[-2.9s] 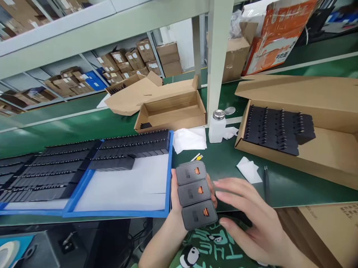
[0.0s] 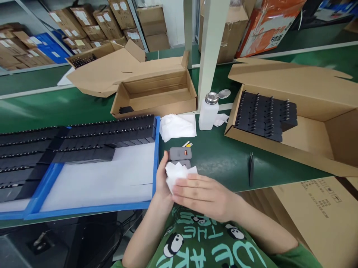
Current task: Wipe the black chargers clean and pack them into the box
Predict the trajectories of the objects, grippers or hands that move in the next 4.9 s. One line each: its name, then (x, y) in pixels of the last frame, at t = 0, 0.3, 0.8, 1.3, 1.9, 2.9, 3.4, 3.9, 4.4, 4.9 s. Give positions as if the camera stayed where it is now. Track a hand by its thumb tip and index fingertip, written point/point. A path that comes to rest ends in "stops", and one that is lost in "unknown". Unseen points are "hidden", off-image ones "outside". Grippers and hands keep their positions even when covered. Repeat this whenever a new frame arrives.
bunch of three black chargers: hidden (174, 176) (174, 181) (205, 179) (197, 181) (199, 202) (197, 199) (197, 203) (196, 178) (195, 176)
small white wiping cloth: (179, 176) (217, 161) stops
right hand: (201, 198)/(180, 194) (230, 166)/(216, 164) (227, 176)/(217, 162) (246, 182)/(239, 166) (188, 195)/(211, 166) (194, 219)/(211, 176) (195, 214)/(207, 177) (194, 218)/(206, 179) (189, 188)/(208, 159) (207, 179)/(200, 153)

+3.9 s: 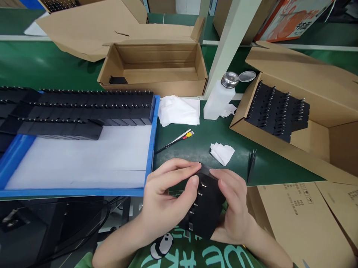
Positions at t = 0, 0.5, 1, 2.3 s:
bunch of three black chargers: (204, 204) (196, 170) (195, 167) (204, 200)
small white wiping cloth: (222, 153) (222, 153) (222, 153) (224, 170)
left hand: (196, 176)/(203, 165) (189, 186)/(183, 156) (196, 177)/(189, 147) (203, 208)/(205, 177)
right hand: (195, 216)/(221, 178) (186, 179)/(213, 151) (207, 172)/(203, 144) (230, 171)/(231, 171)

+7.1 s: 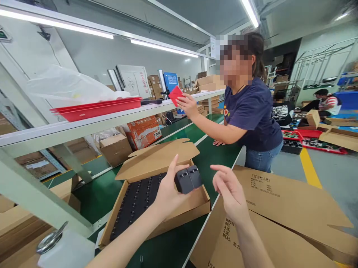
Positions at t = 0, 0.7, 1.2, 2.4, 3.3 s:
pair of black chargers: (189, 179) (201, 163) (200, 156) (211, 165) (220, 149)
left hand: (194, 186)/(178, 154) (205, 168)/(191, 146) (206, 160)/(190, 146) (197, 163)/(204, 160) unknown
right hand: (215, 174)/(211, 165) (211, 171)/(200, 159) (195, 165)/(203, 152) (210, 159)/(208, 156) (223, 150)/(217, 147)

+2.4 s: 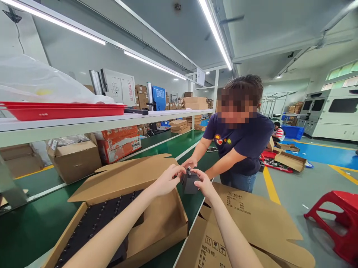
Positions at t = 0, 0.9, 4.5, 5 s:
pair of black chargers: (191, 182) (201, 165) (192, 191) (140, 244)
right hand: (191, 175)/(189, 172) (204, 166)/(198, 163) (198, 203)/(187, 186) unknown

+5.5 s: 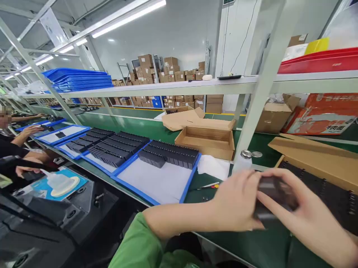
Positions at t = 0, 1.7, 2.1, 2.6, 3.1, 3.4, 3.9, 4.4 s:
bunch of three black chargers: (215, 210) (215, 210) (215, 210) (217, 216) (215, 221) (216, 218) (213, 213) (213, 213)
small white wiping cloth: (237, 212) (237, 212) (237, 212) (237, 212) (237, 212) (237, 212) (251, 200) (273, 157)
left hand: (276, 222)/(265, 173) (157, 169)/(157, 163) (194, 217)/(195, 190) (216, 220)/(220, 196) (216, 223)/(220, 205) (220, 228)/(223, 203) (222, 190)/(226, 175) (248, 170)/(246, 154)

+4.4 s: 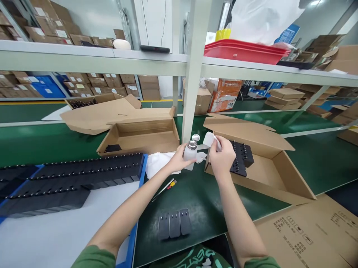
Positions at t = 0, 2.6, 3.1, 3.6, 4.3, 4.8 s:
small white wiping cloth: (210, 140) hidden (198, 143) (193, 162) (185, 198) (185, 206)
white dispenser bottle with metal cap: (190, 155) (190, 135) (191, 136) (189, 154) stops
left hand: (195, 158)/(191, 143) (191, 147)/(189, 134) (188, 149)/(187, 135) (195, 160)/(189, 147) (183, 246)/(192, 239) (185, 233)/(192, 227)

